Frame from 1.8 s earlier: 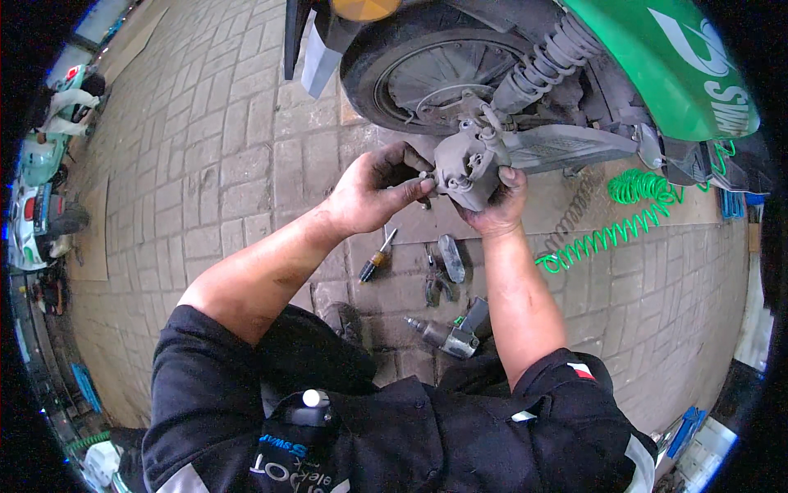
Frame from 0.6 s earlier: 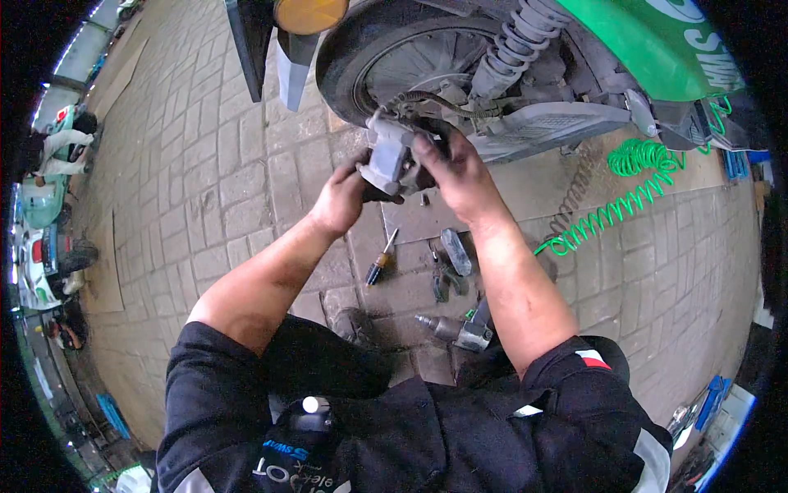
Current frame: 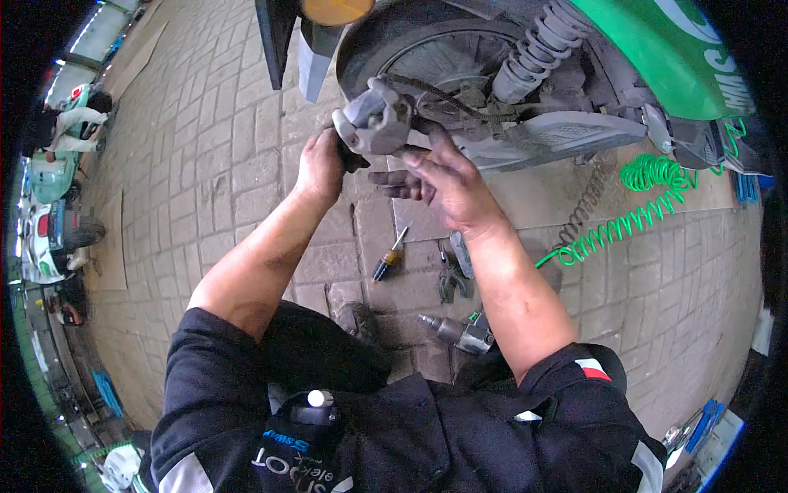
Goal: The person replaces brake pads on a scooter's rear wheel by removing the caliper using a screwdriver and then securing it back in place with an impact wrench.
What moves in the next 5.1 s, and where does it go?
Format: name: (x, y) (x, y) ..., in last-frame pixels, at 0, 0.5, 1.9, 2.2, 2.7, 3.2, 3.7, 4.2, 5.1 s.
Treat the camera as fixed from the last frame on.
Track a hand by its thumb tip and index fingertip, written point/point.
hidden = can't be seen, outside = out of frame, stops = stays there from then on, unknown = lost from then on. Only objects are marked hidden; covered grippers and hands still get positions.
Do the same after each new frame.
grey metal brake caliper: (374, 121) (356, 124) (555, 107) (558, 117) (583, 116) (603, 125) (574, 150) (468, 134) (444, 110)
left hand: (351, 141)/(358, 142) (345, 151)/(348, 141) (548, 207)/(554, 161) (492, 175)/(488, 158) (512, 140)/(499, 138) (536, 167)/(507, 125) (520, 204)/(505, 152) (461, 155)/(455, 140) (442, 142)/(428, 80)
right hand: (411, 158)/(410, 124) (379, 179)/(394, 123) (566, 149)/(564, 91) (585, 161)/(572, 97) (617, 139)/(581, 97) (635, 144)/(603, 106) (612, 181)/(586, 138) (486, 150)/(487, 117) (463, 96)/(446, 93)

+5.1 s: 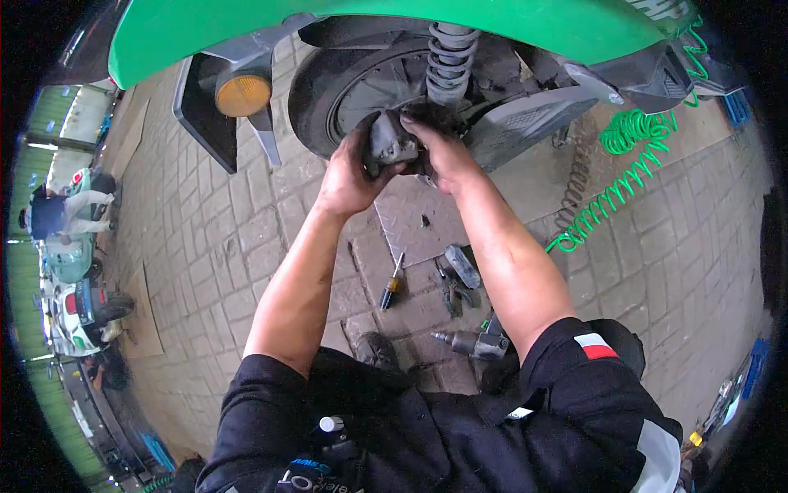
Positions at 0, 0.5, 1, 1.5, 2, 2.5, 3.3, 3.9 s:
grey metal brake caliper: (392, 141) (387, 131) (394, 133) (378, 137) (367, 129) (362, 130) (372, 121) (373, 116)
left hand: (398, 170)/(369, 117) (398, 157)/(370, 116) (397, 158)/(375, 117) (386, 159)/(361, 121) (376, 150)/(348, 114) (372, 153)/(341, 120) (374, 145)/(356, 105) (378, 140)/(360, 104)
right hand: (404, 122)/(391, 123) (411, 129)/(424, 139) (421, 147)/(434, 156) (407, 151)/(418, 154) (400, 140)/(412, 142) (385, 150)/(398, 147) (396, 133)/(408, 142) (399, 126)/(410, 138)

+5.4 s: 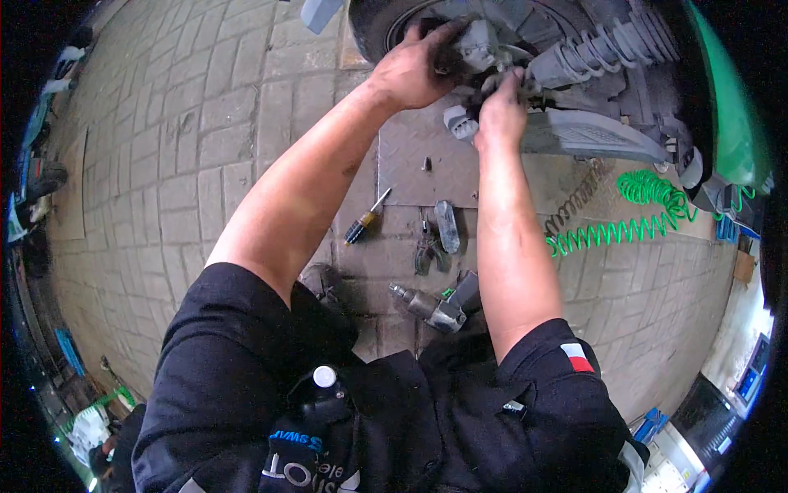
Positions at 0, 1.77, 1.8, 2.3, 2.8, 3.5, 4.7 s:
grey metal brake caliper: (478, 47) (462, 48) (461, 49) (471, 49) (467, 49) hidden hidden
pneumatic impact wrench: (441, 312) (441, 312) (441, 312) (441, 312) (441, 312) (441, 312) (422, 250)
green coiled air hose: (634, 222) (634, 222) (634, 222) (634, 222) (634, 222) (634, 222) (644, 239)
chrome hex socket: (398, 291) (398, 291) (398, 291) (398, 291) (398, 291) (398, 291) (400, 184)
left hand: (459, 77)/(459, 23) (422, 90)/(434, 30) (421, 90)/(433, 29) (434, 88)/(440, 29) (436, 80)/(440, 31) (438, 71)/(437, 40) (400, 127)/(379, 109)
right hand: (505, 70)/(487, 77) (454, 89)/(458, 85) (453, 88)/(457, 85) (445, 75)/(462, 82) (444, 76)/(441, 93) (437, 84)/(445, 95) (456, 262)/(452, 241)

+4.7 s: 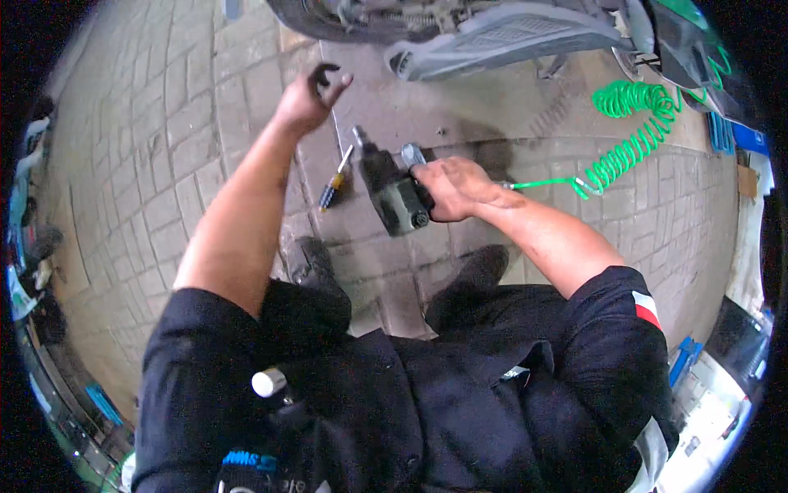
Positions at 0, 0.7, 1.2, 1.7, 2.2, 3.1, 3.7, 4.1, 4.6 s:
pneumatic impact wrench: (393, 191) (394, 131) (370, 117) (383, 98) (383, 92) (393, 86) (471, 246) (468, 264) (470, 280)
green coiled air hose: (634, 142) (628, 136) (632, 124) (629, 125) (627, 118) (634, 130) (647, 133) (641, 137) (632, 135)
chrome hex socket: (359, 134) (384, 66) (357, 41) (369, 24) (372, 22) (375, 24) (420, 206) (405, 241) hidden
left hand: (345, 79)/(325, 71) (409, 172)/(352, 110) (356, 48)/(364, 62) (369, 34)/(372, 44) (369, 29)/(368, 36) (394, 40)/(380, 36) (394, 213)/(399, 209) (398, 241)/(405, 236) (327, 187)/(328, 179)
right hand: (436, 201)/(427, 181) (428, 159)/(424, 132) (413, 136)/(405, 111) (425, 129)/(419, 104) (422, 124)/(419, 100) (432, 119)/(430, 95) (478, 241)/(485, 222) (474, 253)/(483, 251) (475, 265)/(474, 260)

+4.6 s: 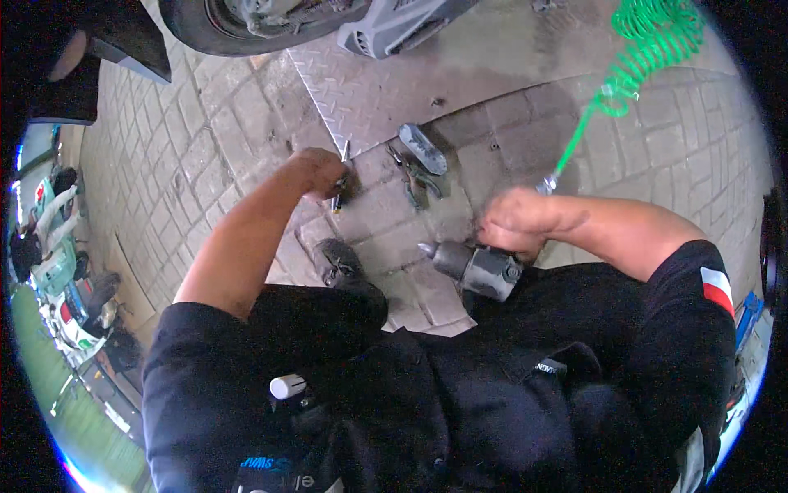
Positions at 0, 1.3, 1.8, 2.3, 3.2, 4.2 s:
pneumatic impact wrench: (483, 269) (500, 214) (464, 246) (429, 246) (435, 168) (385, 61)
green coiled air hose: (650, 52) (680, 50) (685, 25) (626, 3) (682, 25) outside
chrome hex socket: hidden (390, 148) (310, 118) (294, 146) (289, 75) hidden
steel socket bit: hidden hidden (347, 117) (323, 140) (347, 64) outside
left hand: (332, 188)/(333, 179) (380, 156)/(390, 142) (329, 137)/(342, 97) (311, 159)/(320, 122) (320, 77)/(324, 63) outside
right hand: (492, 248)/(494, 240) (525, 198)/(527, 189) (529, 230)/(485, 178) (483, 262)/(435, 184) (501, 169)/(456, 107) (452, 61)/(420, 22)

